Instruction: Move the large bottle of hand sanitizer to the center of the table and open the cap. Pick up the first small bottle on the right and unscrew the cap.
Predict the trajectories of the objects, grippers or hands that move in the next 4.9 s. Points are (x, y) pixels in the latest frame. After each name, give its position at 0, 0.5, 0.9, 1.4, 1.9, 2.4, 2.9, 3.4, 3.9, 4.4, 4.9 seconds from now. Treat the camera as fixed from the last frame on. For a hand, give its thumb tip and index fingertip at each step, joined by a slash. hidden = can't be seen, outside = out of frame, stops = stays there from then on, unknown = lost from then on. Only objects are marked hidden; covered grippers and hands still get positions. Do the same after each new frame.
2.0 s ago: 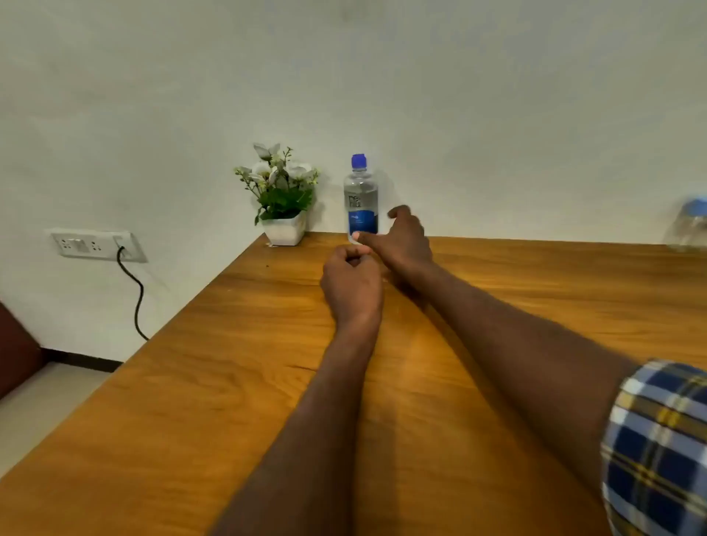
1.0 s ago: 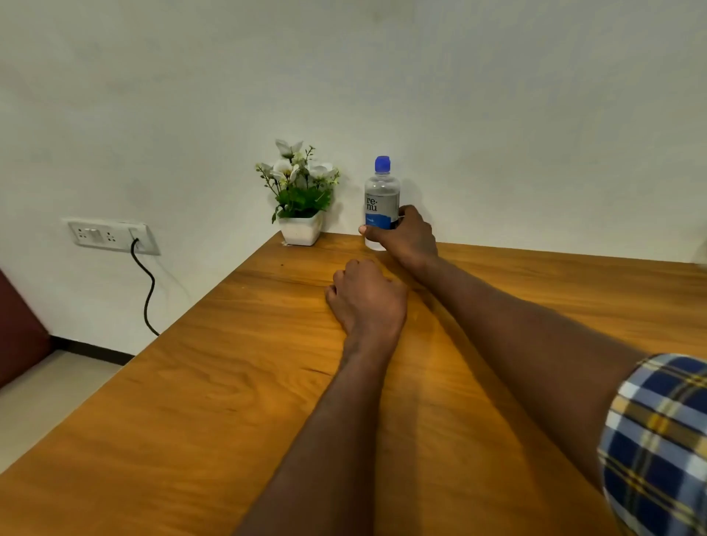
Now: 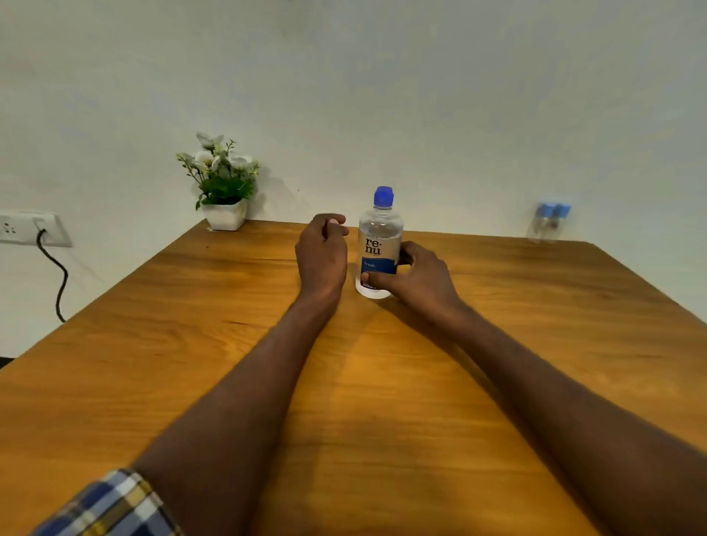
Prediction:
large clear bottle with blue label: (379, 251) (399, 268) (397, 264) stops
dark blue cap: (383, 197) (406, 203) (368, 180) (349, 237) (335, 279) stops
small clear bottle: (539, 229) (539, 229) (539, 229) (539, 229) (539, 229) (539, 229) (539, 229) hidden hidden hidden (485, 301)
light blue cap: (545, 210) (545, 210) (545, 210) (545, 210) (545, 210) (545, 210) (545, 210) (538, 214) (531, 217) (543, 223) (485, 271)
left hand: (330, 222)/(343, 220) (403, 206)/(405, 187) (376, 184)/(370, 178) (343, 271)/(333, 268) (338, 206)/(325, 231) (550, 204)/(557, 199) (503, 255)/(504, 253) (500, 249)/(504, 250) (498, 252)/(506, 251) (505, 238)/(521, 231) (465, 276)/(478, 266)
right hand: (363, 274)/(387, 245) (383, 288)/(404, 248) (385, 289)/(401, 253) (386, 289)/(402, 253) (395, 306)/(411, 244) (561, 227)/(550, 229) (537, 245)/(567, 216) (534, 231)/(543, 198) (535, 227)/(531, 208) (535, 223)/(556, 206) (474, 282)/(494, 245)

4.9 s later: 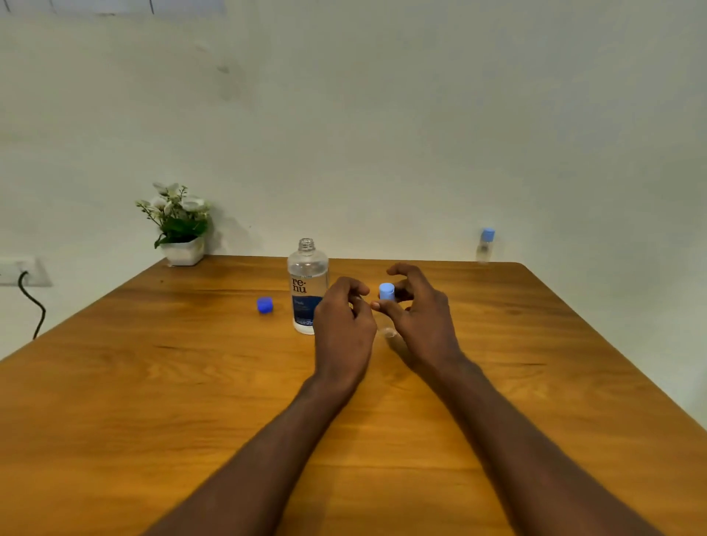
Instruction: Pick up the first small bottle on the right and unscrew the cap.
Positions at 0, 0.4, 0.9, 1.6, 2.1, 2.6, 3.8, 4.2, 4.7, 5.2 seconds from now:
small clear bottle: (387, 318) (391, 314) (406, 313) (398, 309) (398, 307) (398, 307) (395, 312) (396, 312) (395, 311) (390, 301)
light blue cap: (387, 292) (391, 293) (391, 283) (377, 284) (377, 283) (377, 284) (376, 286) (379, 287) (380, 289) (357, 263)
left hand: (358, 297)/(368, 287) (385, 292)/(387, 273) (381, 275)/(393, 277) (372, 281)/(381, 280) (375, 280)/(378, 278) (373, 282)/(376, 280) (373, 283)/(376, 283) (374, 283)/(379, 283) (377, 274)/(375, 281) (366, 266)/(357, 253)
right hand: (371, 302)/(387, 269) (380, 326)/(380, 299) (406, 294)/(381, 315) (399, 298)/(382, 306) (402, 291)/(385, 302) (398, 295)/(383, 300) (394, 296)/(380, 298) (395, 306)/(382, 296) (393, 308)/(382, 291) (393, 301)/(381, 289)

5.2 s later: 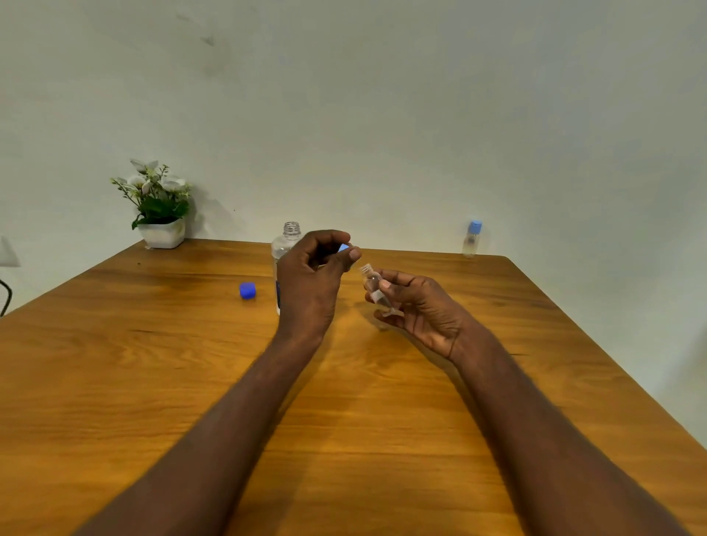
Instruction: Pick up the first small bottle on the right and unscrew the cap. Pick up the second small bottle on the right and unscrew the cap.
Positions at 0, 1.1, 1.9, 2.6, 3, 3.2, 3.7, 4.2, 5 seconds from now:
small clear bottle: (377, 288) (351, 300) stops
light blue cap: (344, 249) (247, 314) stops
small clear bottle: (471, 244) (471, 244) (471, 244) (471, 244) (471, 244) (471, 244) (473, 234) (483, 247) (414, 267)
light blue cap: (475, 228) (475, 228) (475, 228) (475, 228) (475, 228) (475, 228) (482, 222) (490, 217) (396, 237)
left hand: (353, 251)/(344, 238) (257, 317)/(242, 311) (229, 271)/(218, 277) (439, 276)/(442, 281) (436, 271)/(440, 276) (433, 270)/(438, 275) (438, 272)/(441, 278) (438, 266)/(446, 268) (378, 234)/(393, 232)
right hand: (380, 288)/(368, 276) (349, 302)/(358, 269) (389, 287)/(398, 244) (458, 275)/(461, 271) (456, 258)/(473, 255) (460, 250)/(482, 248) (470, 236)/(472, 240) (480, 260)/(466, 237) (423, 267)/(398, 262)

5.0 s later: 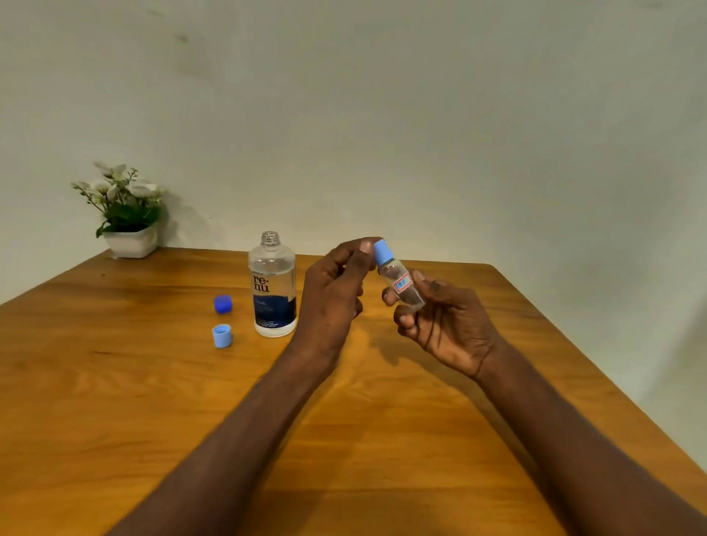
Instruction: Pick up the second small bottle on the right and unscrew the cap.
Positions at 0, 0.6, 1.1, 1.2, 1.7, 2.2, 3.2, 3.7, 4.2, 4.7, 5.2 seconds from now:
small clear bottle: (402, 284) (399, 291) (389, 283) (387, 282) (391, 285) (390, 289) (395, 297) (398, 299) (395, 305) (384, 295) (366, 316)
light blue cap: (382, 252) (379, 262) (372, 263) (370, 263) (371, 264) (370, 268) (372, 274) (375, 276) (375, 276) (347, 285) (249, 339)
left hand: (363, 246)/(378, 243) (369, 254)/(379, 249) (361, 254)/(375, 253) (361, 255)/(371, 252) (362, 254)/(368, 249) (360, 259)/(364, 255) (363, 266)/(368, 262) (367, 272)/(371, 264) (366, 266)/(368, 264) (337, 285)/(339, 273) (245, 336)/(266, 323)
right hand: (411, 280)/(384, 275) (402, 281)/(375, 284) (389, 289)/(372, 273) (387, 292)/(376, 265) (393, 281)/(380, 268) (391, 283)/(376, 274) (392, 281)/(377, 281) (396, 280)/(383, 278) (389, 305)/(388, 279) (380, 294)/(388, 264) (368, 317)/(369, 284)

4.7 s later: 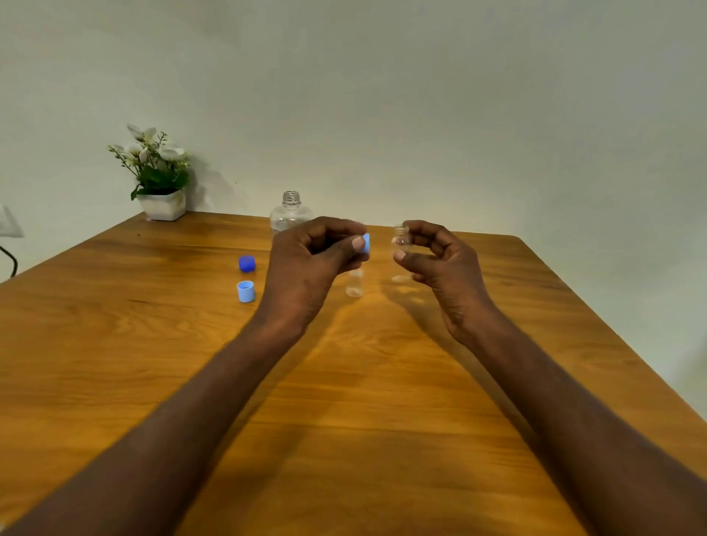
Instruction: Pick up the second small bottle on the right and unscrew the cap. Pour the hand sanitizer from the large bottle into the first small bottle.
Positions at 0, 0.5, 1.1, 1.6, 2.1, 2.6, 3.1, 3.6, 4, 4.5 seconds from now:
large clear bottle with blue label: (289, 221) (289, 221) (289, 221) (289, 221) (289, 221) (283, 246) (281, 224) (397, 184) (439, 218) (443, 234)
small clear bottle: (355, 283) (355, 283) (355, 283) (355, 283) (355, 283) (355, 283) (355, 283) (355, 283) (355, 283) (352, 265)
small clear bottle: (401, 254) (383, 277) (381, 275) stops
light blue cap: (365, 243) (271, 293) (254, 305) stops
left hand: (355, 243)/(357, 231) (266, 290)/(286, 279) (275, 311)/(263, 304) (273, 279)/(250, 277) (241, 213)/(248, 219) (244, 221)/(270, 223) (235, 209)/(257, 210) (285, 225)/(297, 208) (342, 266)/(343, 228) (359, 265)/(350, 246)
right hand: (397, 255)/(406, 226) (385, 279)/(387, 247) (380, 289)/(387, 254) (414, 273)/(427, 223) (392, 252)/(394, 221) (259, 247)/(311, 204) (258, 216)/(309, 186) (377, 166)/(420, 138) (417, 205)/(460, 182) (420, 224)/(458, 201)

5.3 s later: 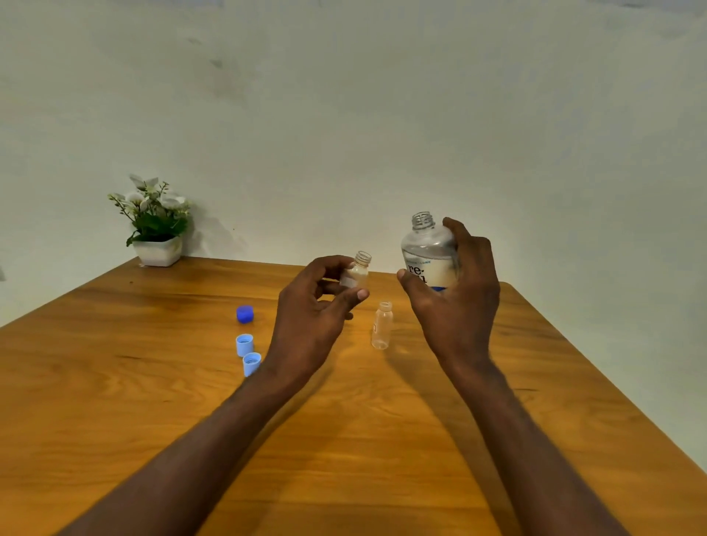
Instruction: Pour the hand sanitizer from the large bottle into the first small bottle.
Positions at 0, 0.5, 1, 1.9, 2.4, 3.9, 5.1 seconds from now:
large clear bottle with blue label: (431, 261) (407, 269) (400, 273) stops
small clear bottle: (353, 275) (344, 269) (347, 276) (347, 282) (348, 284) (348, 290) (350, 291)
left hand: (362, 287)/(351, 260) (341, 280)/(340, 258) (346, 286)/(345, 264) (351, 289)/(346, 272) (351, 292)/(347, 276) (352, 297)/(348, 280) (353, 298)/(350, 283)
right hand: (399, 269)/(451, 223) (384, 291)/(421, 234) (384, 300)/(408, 239) (389, 303)/(401, 242) (393, 305)/(402, 242) (401, 306)/(398, 246) (404, 305)/(399, 247)

